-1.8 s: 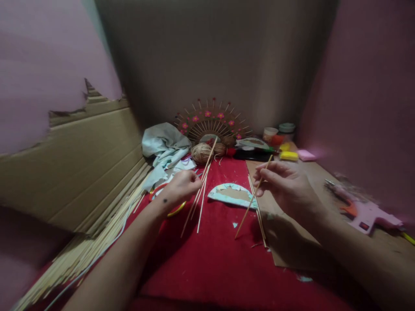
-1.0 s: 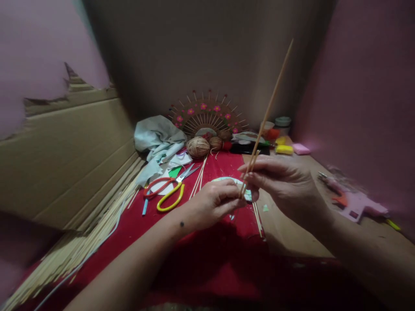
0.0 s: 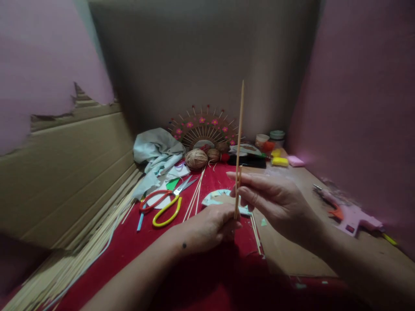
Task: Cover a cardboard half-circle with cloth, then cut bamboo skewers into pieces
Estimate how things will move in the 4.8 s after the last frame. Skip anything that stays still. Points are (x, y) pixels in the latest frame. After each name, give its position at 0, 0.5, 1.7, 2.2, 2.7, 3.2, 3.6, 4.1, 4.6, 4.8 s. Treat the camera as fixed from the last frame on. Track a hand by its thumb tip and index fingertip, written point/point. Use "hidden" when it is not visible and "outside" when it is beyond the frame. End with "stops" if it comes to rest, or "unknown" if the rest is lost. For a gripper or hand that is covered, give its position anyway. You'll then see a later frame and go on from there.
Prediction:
scissors with red and yellow handles: (167, 201) (167, 201) (167, 201) (167, 201) (167, 201) (172, 200) (165, 200) (186, 218) (198, 220) (201, 221)
short bamboo skewer: (238, 194) (241, 195) (257, 217) (262, 252) (261, 248) (259, 250) (269, 245) (275, 245) (278, 250) (277, 250)
bamboo skewer: (239, 151) (245, 152) (255, 181) (248, 220) (252, 220) (251, 220) (258, 222) (261, 220) (259, 221) (258, 221)
left hand: (237, 224)/(236, 232) (232, 230)/(237, 232) (245, 234)/(247, 222) (236, 202)/(241, 201) (227, 205)/(231, 207) (176, 199)/(175, 195) (165, 204)/(162, 191) (193, 225)/(206, 202) (199, 222)/(217, 206) (202, 226)/(220, 202)
right hand: (239, 192)/(227, 180) (239, 188)/(232, 193) (253, 189)/(251, 198) (244, 220)/(245, 232) (247, 211)/(245, 219) (238, 202)/(244, 209) (240, 200)/(242, 205) (247, 206)/(246, 210) (252, 217)/(251, 225) (255, 219)/(251, 228)

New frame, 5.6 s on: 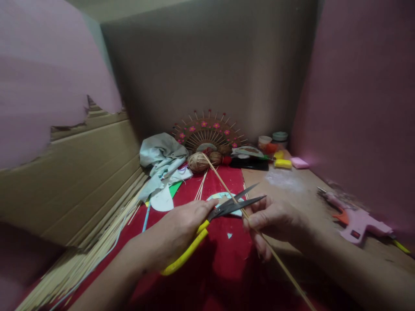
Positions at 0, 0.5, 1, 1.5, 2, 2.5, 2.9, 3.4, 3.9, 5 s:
scissors with red and yellow handles: (205, 224) (204, 218) (202, 191) (201, 202) (208, 211) (210, 216) (212, 213) (214, 213) (212, 215) (178, 206)
short bamboo skewer: (275, 256) (264, 229) (263, 214) (262, 233) stops
bamboo skewer: (255, 227) (260, 227) (261, 210) (246, 206) (250, 208) (250, 205) (254, 211) (253, 205) (255, 212) (272, 242)
left hand: (209, 222)/(227, 207) (206, 229)/(217, 215) (202, 202)/(200, 205) (195, 213)/(202, 213) (212, 217)/(222, 210) (214, 223)/(230, 199) (205, 225)/(218, 215) (215, 219)/(228, 199) (210, 226)/(230, 206) (221, 201)/(222, 197)
right hand: (249, 222)/(251, 232) (248, 212)/(246, 221) (250, 181)/(254, 187) (230, 196)/(230, 193) (235, 194)/(231, 204) (241, 201)/(235, 208) (235, 197)/(236, 204) (240, 197)/(238, 204) (239, 197)/(238, 204) (232, 211)/(228, 216)

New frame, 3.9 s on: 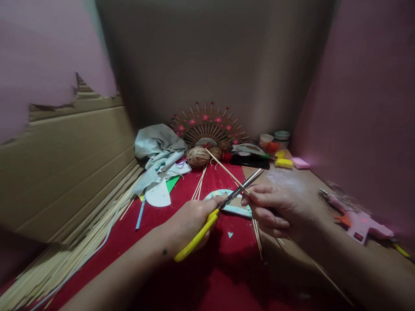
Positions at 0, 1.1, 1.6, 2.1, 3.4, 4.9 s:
scissors with red and yellow handles: (215, 213) (178, 203) stops
bamboo skewer: (264, 212) (280, 244) (281, 255) (264, 232) (247, 192) (253, 182)
bamboo skewer: (198, 186) (198, 186) (198, 186) (198, 186) (180, 192) (265, 130)
left hand: (210, 224)/(233, 204) (225, 199)/(225, 194) (228, 204)/(226, 217) outside (180, 188)/(181, 194) (229, 238)/(226, 247)
right hand: (247, 195)/(244, 202) (237, 209)/(232, 215) (235, 204)/(235, 213) (254, 180)/(253, 181) (240, 196)/(239, 199) (244, 198)/(243, 202)

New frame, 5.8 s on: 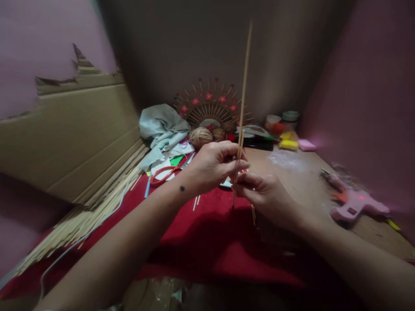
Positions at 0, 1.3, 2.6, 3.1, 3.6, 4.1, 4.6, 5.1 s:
scissors with red and yellow handles: (170, 174) (170, 174) (174, 175) (192, 174) (207, 173) (209, 179) (209, 182) (205, 188)
bamboo skewer: (238, 168) (243, 164) (265, 210) (272, 200) (273, 208) (270, 210) (268, 209) (269, 203)
bamboo skewer: (243, 117) (246, 129) (259, 190) (270, 179) (264, 181) (258, 185) (256, 187) (255, 193)
left hand: (249, 166)/(247, 167) (248, 171)/(246, 178) (174, 176)/(171, 168) (192, 182)/(203, 168) (205, 180)/(221, 162) (206, 190)/(226, 168) (209, 188)/(228, 172) (198, 198)/(220, 190)
right hand: (235, 185)/(231, 190) (251, 153)/(237, 142) (243, 178)/(245, 185) (257, 170)/(249, 176) (255, 182)/(249, 187) (256, 192)/(251, 198) (253, 193)/(249, 199) (248, 190)/(243, 196)

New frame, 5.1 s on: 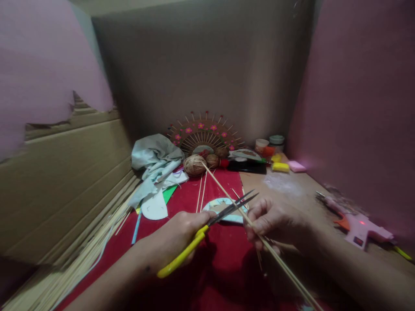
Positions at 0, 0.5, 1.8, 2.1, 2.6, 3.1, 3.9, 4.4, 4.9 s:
scissors with red and yellow handles: (204, 229) (195, 220) (207, 235) (206, 233) (207, 235) (205, 225) (173, 213) stops
bamboo skewer: (276, 244) (270, 227) hidden hidden hidden hidden (276, 239) stops
bamboo skewer: (260, 236) (259, 235) (257, 227) (257, 225) (257, 226) (262, 226) (262, 244) (275, 251) (273, 241)
left hand: (196, 240)/(220, 228) (199, 230)/(203, 231) (211, 236)/(227, 214) (200, 242)/(219, 223) (210, 236)/(225, 212) (208, 232)/(221, 220) (219, 213)/(219, 205) (231, 245)/(228, 258) (162, 270)/(161, 284)
right hand: (251, 229)/(247, 236) (246, 191)/(258, 201) (241, 217)/(238, 224) (237, 212)/(233, 221) (248, 220)/(243, 227) (241, 207)/(239, 212) (232, 223)/(228, 231) (243, 199)/(241, 204) (252, 185)/(251, 186)

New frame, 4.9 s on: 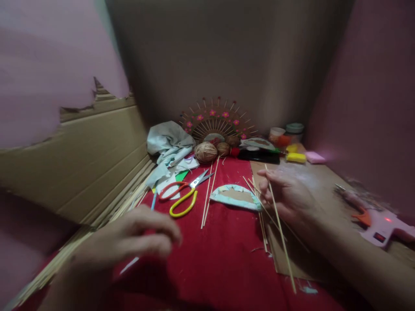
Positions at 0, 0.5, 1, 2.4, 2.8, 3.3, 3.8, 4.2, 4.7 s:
scissors with red and yellow handles: (185, 193) (185, 193) (185, 193) (185, 193) (185, 193) (184, 193) (177, 186) (201, 202) (208, 214)
bamboo skewer: (279, 226) (266, 225) (270, 179) (252, 188) (252, 189) (268, 239) (277, 244) (286, 241) (281, 244)
bamboo skewer: (207, 196) (206, 194) (248, 125) (263, 137) (264, 136) (262, 216) (264, 218) (270, 214) (264, 216)
left hand: (174, 238)/(173, 250) (209, 191)/(207, 194) (233, 189)/(234, 193) (252, 221)/(251, 227) (251, 221)/(247, 230) (196, 193)/(193, 185) (183, 196)/(182, 181) (202, 209)/(215, 189) (208, 221)/(225, 196)
right hand: (262, 172)/(261, 174) (258, 175)/(257, 177) (276, 161)/(277, 148) (247, 184)/(243, 183) (246, 187)/(244, 191) (247, 190)/(253, 196) (250, 206)/(254, 207) (263, 209)/(262, 210) (263, 220)/(258, 225)

